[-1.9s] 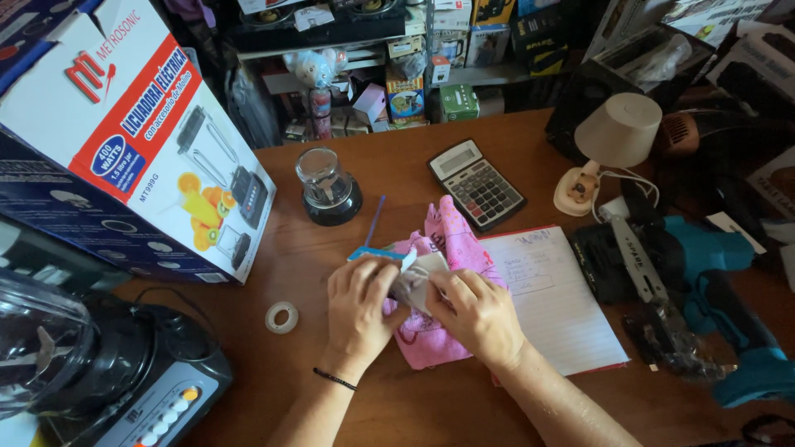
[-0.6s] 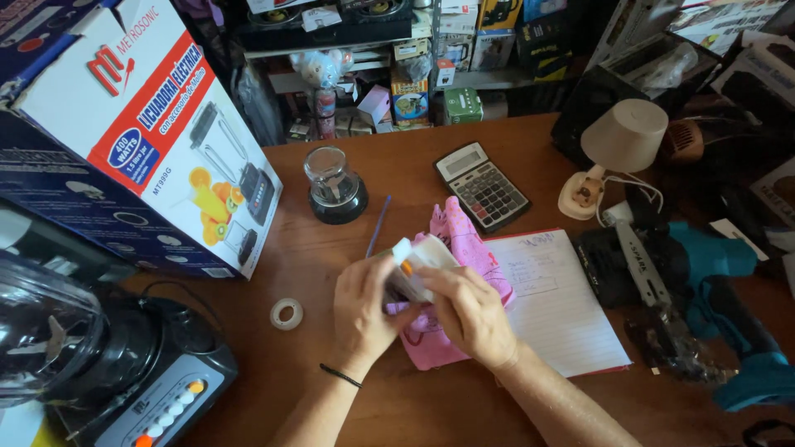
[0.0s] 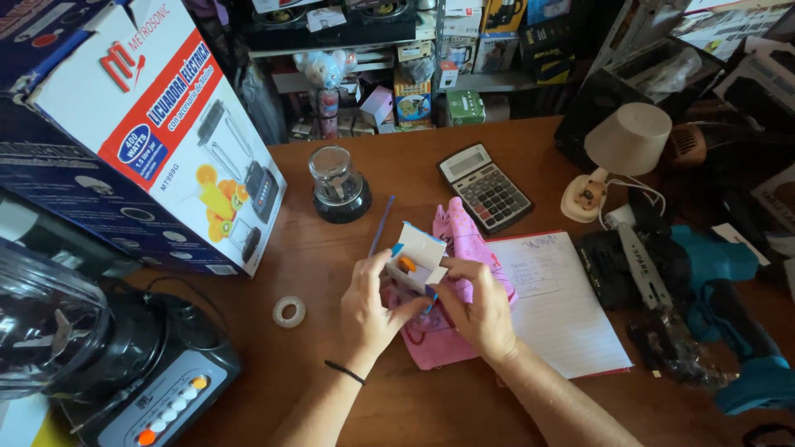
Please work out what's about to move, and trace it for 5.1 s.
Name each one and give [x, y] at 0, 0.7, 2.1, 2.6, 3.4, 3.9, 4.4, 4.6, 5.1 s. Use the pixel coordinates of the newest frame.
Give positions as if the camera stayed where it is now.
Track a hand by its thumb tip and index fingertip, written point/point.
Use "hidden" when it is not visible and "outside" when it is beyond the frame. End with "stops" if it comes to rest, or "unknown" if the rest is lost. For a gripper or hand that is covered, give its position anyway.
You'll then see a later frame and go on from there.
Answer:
small blue and white cardboard box: [415, 264] [421, 264] [429, 286] [428, 293] [426, 298] [424, 298] stops
left hand: [433, 299]/[387, 251] [425, 295]/[418, 268] [418, 296]/[412, 275] [421, 303]/[415, 300] [417, 300]/[416, 286] [419, 301]/[416, 282] [421, 295]/[418, 282] [416, 294]/[416, 283] [411, 289]/[410, 286]
right hand: [439, 283]/[453, 273] [445, 276]/[443, 265] [424, 287]/[437, 275] [424, 288]/[432, 283] [423, 291]/[433, 277] [434, 281]/[436, 279] [427, 287]/[432, 272] [428, 287]/[428, 277] [428, 288]/[429, 279]

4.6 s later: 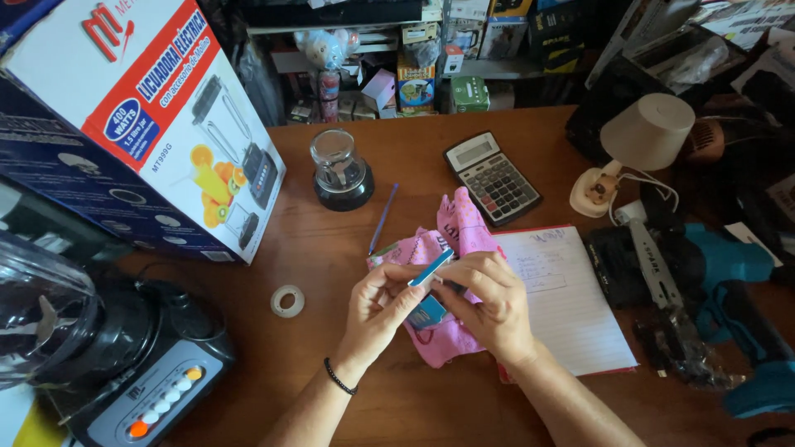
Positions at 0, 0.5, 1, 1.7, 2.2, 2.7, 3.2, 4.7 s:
small blue and white cardboard box: [427, 294] [425, 291] [419, 279] [417, 280] [418, 276] [423, 275] [421, 281] [418, 300]
left hand: [422, 287]/[422, 276] [417, 282]/[415, 280] [389, 264]/[389, 268] [385, 259]/[383, 255] [386, 258]/[376, 257] [400, 272]/[396, 250] [402, 269]/[403, 242] [423, 290]/[410, 246]
right hand: [435, 282]/[436, 271] [435, 282]/[437, 273] [458, 258]/[457, 241] [478, 260]/[475, 250] [525, 242]/[521, 238] [450, 281]/[438, 264] [434, 295]/[432, 287] [432, 322]/[416, 274]

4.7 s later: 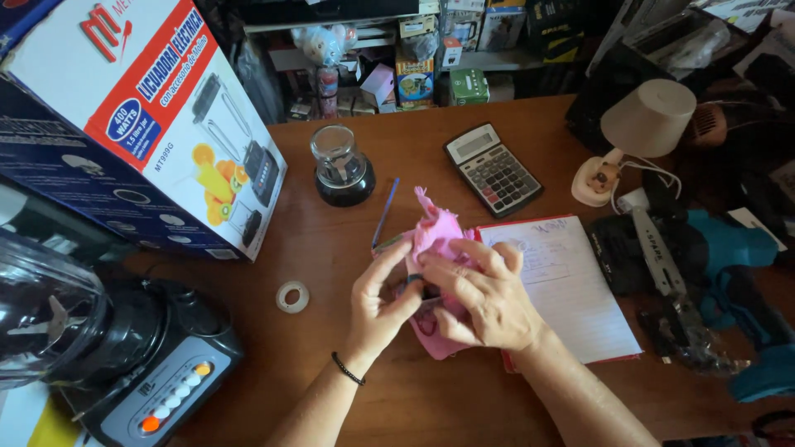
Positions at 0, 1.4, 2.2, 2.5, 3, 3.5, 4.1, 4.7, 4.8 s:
small blue and white cardboard box: [420, 292] [423, 267] [427, 265] [428, 275] [432, 275] [431, 279] [431, 290] [440, 289] [440, 290]
pink printed cloth: [442, 267] [460, 288] stops
small white plastic ring hook: hidden hidden [488, 231] [441, 274] [438, 282] [436, 285] hidden hidden hidden
left hand: [425, 283]/[411, 239] [398, 260]/[393, 228] [407, 269]/[403, 236] [435, 284]/[431, 260] [436, 283]/[432, 270] [435, 286]/[434, 279] [420, 283]/[422, 272] [426, 285]/[428, 280] [430, 288]/[429, 283]
right hand: [434, 313]/[417, 266] [521, 220]/[514, 211] [491, 242]/[488, 225] [443, 278]/[442, 269] [440, 286]/[437, 276] [438, 286]/[442, 281] [454, 279]/[457, 281] stops

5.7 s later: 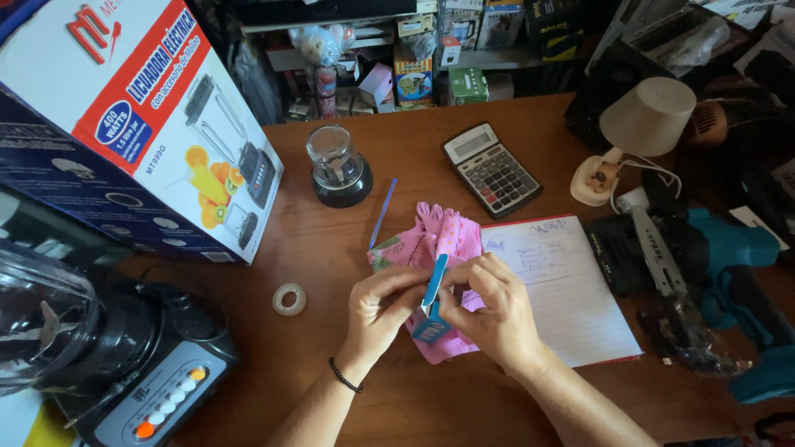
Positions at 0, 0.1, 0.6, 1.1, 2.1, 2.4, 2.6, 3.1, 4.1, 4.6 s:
small blue and white cardboard box: [431, 307] [432, 306] [435, 306] [434, 301] [437, 305] [432, 304] [433, 302] [434, 298] [425, 276] [423, 277]
left hand: [426, 290]/[430, 274] [428, 292]/[432, 277] [427, 292]/[431, 279] [426, 285]/[427, 280] [426, 283]/[428, 276] [422, 281]/[424, 272] [424, 282]/[426, 262] [432, 294]/[428, 280] [404, 269]/[399, 253] [413, 266]/[407, 250]
right hand: [441, 284]/[446, 289] [441, 285]/[450, 289] [436, 292]/[445, 286] [431, 292]/[442, 250] [448, 269]/[442, 263] [433, 299]/[437, 256] [430, 301]/[442, 242] [431, 298]/[451, 240] [446, 274]/[455, 231] [439, 275]/[447, 234]

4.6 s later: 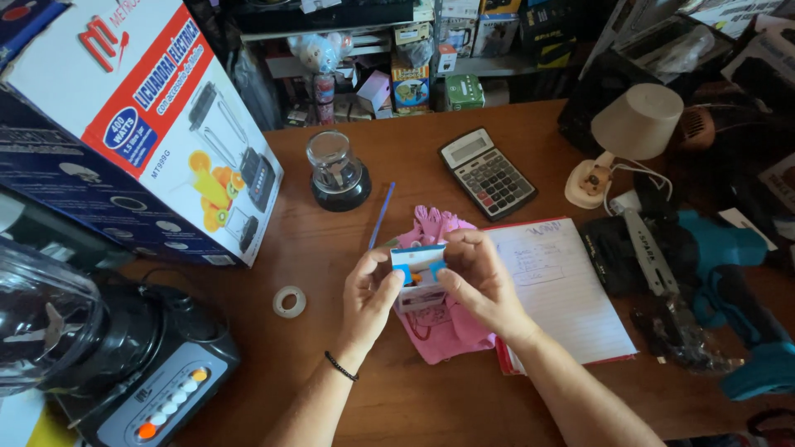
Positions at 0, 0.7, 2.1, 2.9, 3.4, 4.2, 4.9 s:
right hand: [435, 276]/[443, 236] [443, 270]/[438, 257] [446, 263]/[436, 260] [442, 267]/[438, 261] [437, 270]/[433, 265] stops

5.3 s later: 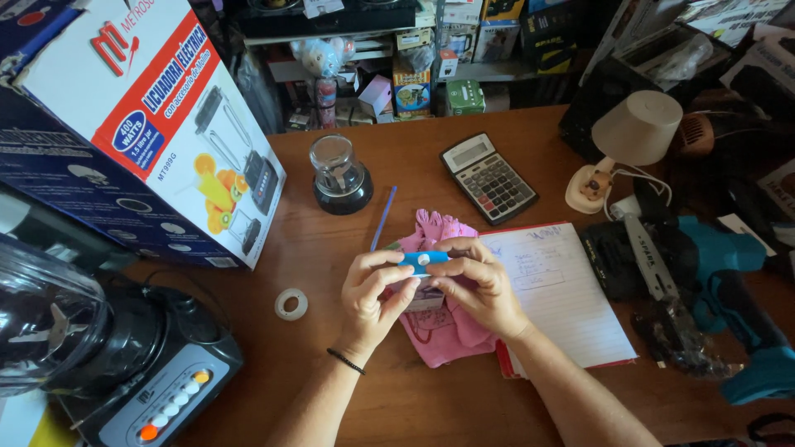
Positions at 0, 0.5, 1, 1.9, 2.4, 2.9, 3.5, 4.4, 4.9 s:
small blue and white cardboard box: [424, 278] [421, 274] [410, 265] [413, 325] [416, 327] [401, 294] [416, 243] [413, 245] [429, 276]
small white plastic ring hook: [424, 258] [419, 249] [414, 252] [430, 272] [439, 278] [388, 244] [409, 196] [396, 205] hidden
left hand: [416, 278]/[413, 268] [404, 270]/[405, 259] [428, 283]/[391, 238] [411, 291]/[436, 279] [415, 295]/[443, 278] [371, 258]/[386, 245] [431, 291]/[376, 222] [402, 251]/[387, 212] [407, 273]/[415, 247]
right hand: [430, 280]/[426, 268] [429, 281]/[444, 237] [421, 290]/[427, 252] [441, 276]/[417, 270] [432, 279]/[432, 274] [424, 295]/[431, 243] [434, 264]/[431, 240] [440, 282]/[434, 237] [455, 262]/[447, 231]

